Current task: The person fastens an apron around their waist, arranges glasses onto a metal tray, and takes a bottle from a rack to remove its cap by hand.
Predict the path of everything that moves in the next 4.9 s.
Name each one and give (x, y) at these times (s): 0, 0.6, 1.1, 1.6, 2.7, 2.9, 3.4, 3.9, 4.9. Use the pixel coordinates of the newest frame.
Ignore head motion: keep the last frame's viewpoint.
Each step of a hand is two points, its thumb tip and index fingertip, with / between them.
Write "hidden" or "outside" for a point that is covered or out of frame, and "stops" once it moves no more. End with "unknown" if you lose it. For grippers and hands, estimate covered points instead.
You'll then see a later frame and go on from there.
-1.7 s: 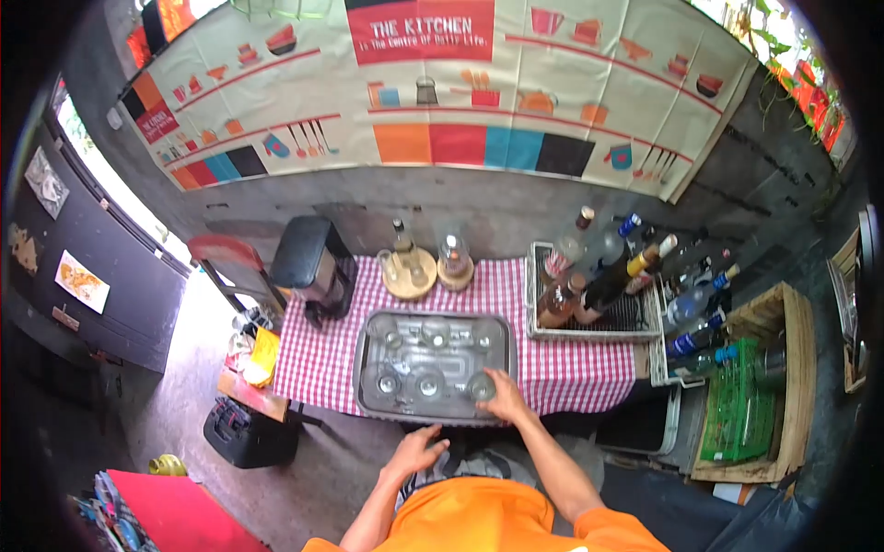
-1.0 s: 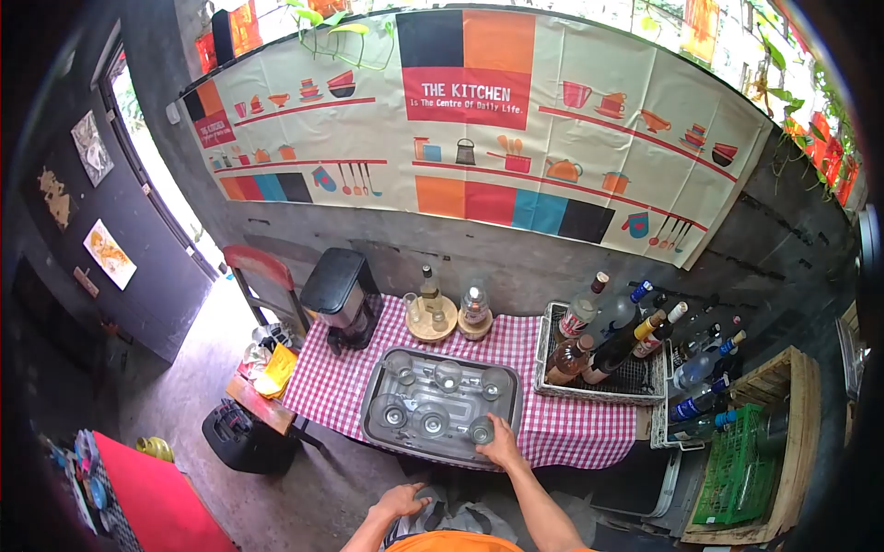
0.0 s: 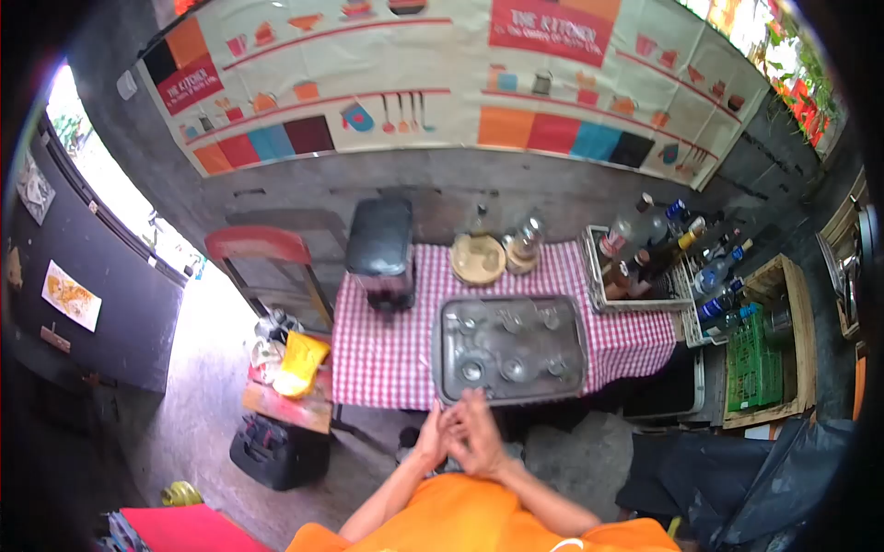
left hand: (436, 403)/(462, 403) (428, 433)/(434, 399) (379, 432)/(370, 440) (356, 395)/(361, 403) (399, 462)/(392, 457) (428, 476)/(411, 463) (535, 491)/(532, 473) (589, 444)/(580, 435) (696, 344)/(688, 342)
right hand: (454, 441)/(465, 401) (444, 408)/(393, 394) (455, 424)/(447, 429) (432, 395)/(444, 409) (472, 512)/(473, 510) (484, 526)/(480, 524) (518, 535)/(514, 530) (604, 498)/(603, 497) (708, 380)/(704, 375)

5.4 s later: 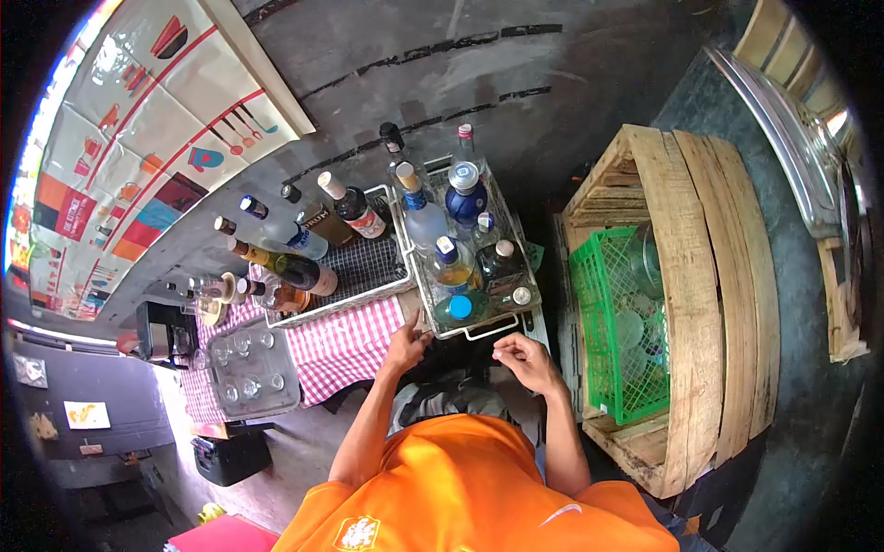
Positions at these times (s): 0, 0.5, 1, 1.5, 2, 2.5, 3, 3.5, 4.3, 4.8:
dark blue bottle with silver cap: (466, 197) (466, 197) (459, 199) (469, 198) (471, 196) (470, 198) (481, 194) (504, 169) (489, 180) (480, 192)
left hand: (430, 338)/(416, 314) (437, 334)/(422, 296) stops
right hand: (497, 353)/(497, 347) (497, 276)/(498, 264) (455, 199)/(479, 152) (457, 190)/(472, 160) (464, 179)/(485, 161) (459, 191)/(475, 174) (473, 195)/(489, 184) (502, 161)/(512, 146) (483, 175)/(493, 166) (475, 192)/(488, 185)

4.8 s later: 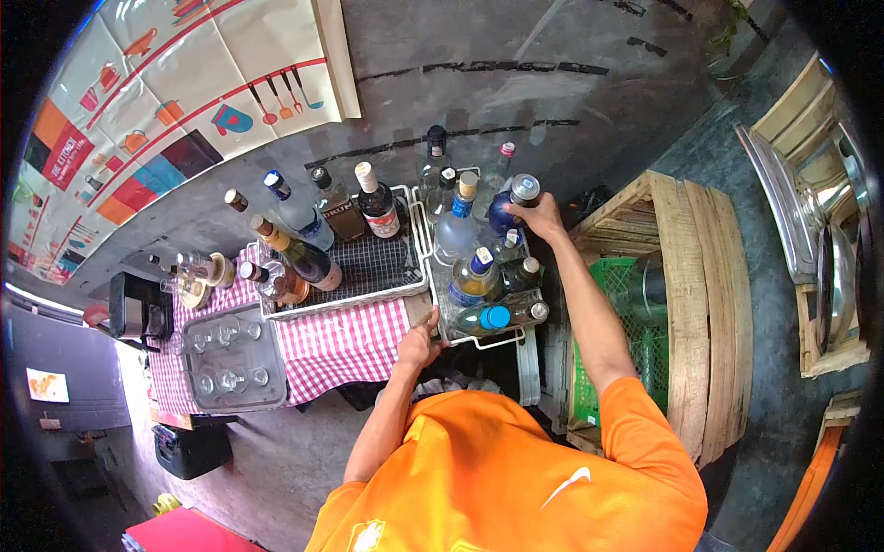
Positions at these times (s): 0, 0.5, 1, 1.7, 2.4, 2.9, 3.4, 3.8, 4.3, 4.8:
dark blue bottle with silver cap: (508, 208) (502, 210) (505, 209) (505, 209) (505, 209) (503, 212) (502, 211) (497, 213) (492, 213) (486, 215)
right hand: (507, 208)/(516, 203) (503, 208)/(511, 204) (522, 211)/(521, 197) (530, 220)/(534, 204) (529, 220)/(535, 197) (510, 201)/(517, 177) (516, 202)/(514, 179) (517, 201)/(512, 180) (510, 201)/(516, 177) (510, 205)/(515, 180)

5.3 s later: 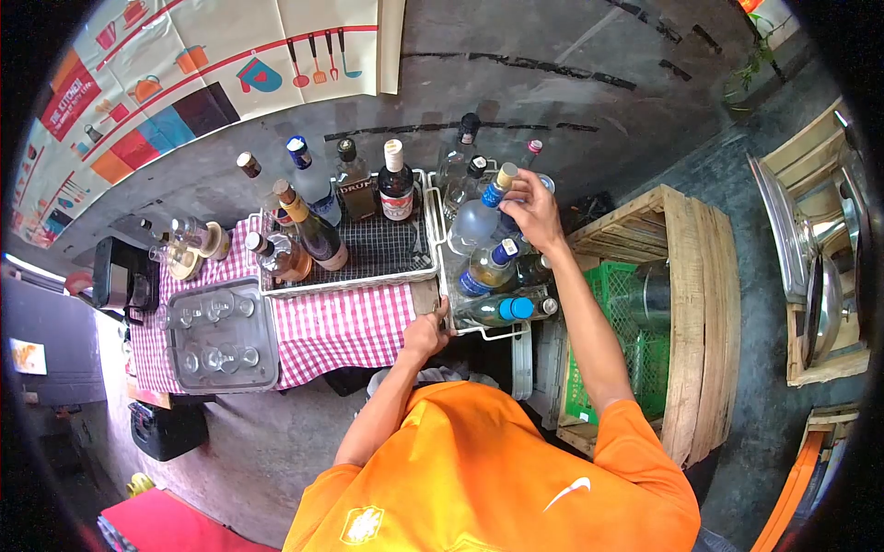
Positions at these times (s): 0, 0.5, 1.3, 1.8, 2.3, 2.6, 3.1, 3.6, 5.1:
frosted bottle with blue neck: (475, 222) (476, 224) (481, 218) (488, 205) (498, 202) (487, 272) (449, 394) (440, 418) (131, 407)
tan cork bottle cap: (507, 175) (507, 176) (527, 170) (549, 142) (622, 145) (644, 242) (504, 378) (476, 435) (97, 402)
left hand: (452, 333)/(445, 298) (452, 333)/(446, 300) (454, 333)/(447, 299) (454, 332)/(448, 299) (455, 332)/(447, 301) (429, 339)/(417, 315) (365, 450)/(347, 437) (336, 471)/(321, 456) (159, 447)/(155, 440)
right hand: (505, 202)/(511, 175) (471, 184)/(482, 188) (494, 169)/(506, 179) (512, 141)/(524, 154) (568, 131)/(579, 151) (593, 229)/(598, 238) (461, 384)/(475, 385) (447, 416)/(459, 420) (109, 407)/(114, 408)

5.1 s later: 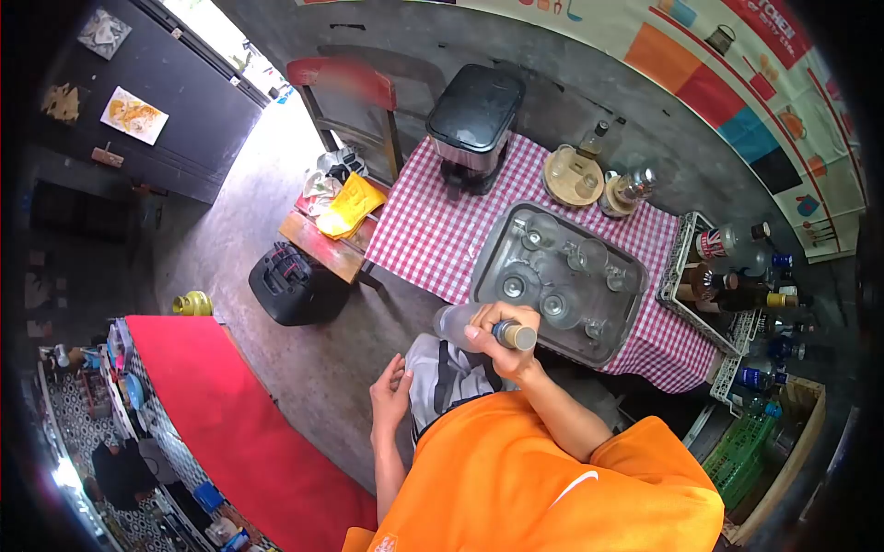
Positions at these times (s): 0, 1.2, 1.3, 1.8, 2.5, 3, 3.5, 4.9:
frosted bottle with blue neck: (467, 327) (418, 210) (415, 214) (432, 210) (431, 215) stops
tan cork bottle cap: (519, 337) (441, 207) (433, 201) hidden hidden (467, 133) (498, 141) (469, 125)
left hand: (412, 372)/(400, 355) (413, 242)/(426, 196) (428, 239)/(441, 198) (453, 224)/(449, 214) stops
right hand: (469, 329)/(485, 336) (413, 195)/(434, 194) (408, 193)/(436, 184) (416, 186)/(431, 186) (409, 192)/(424, 186) (450, 107)/(456, 126) (507, 135)/(508, 141) (467, 124)/(474, 114)

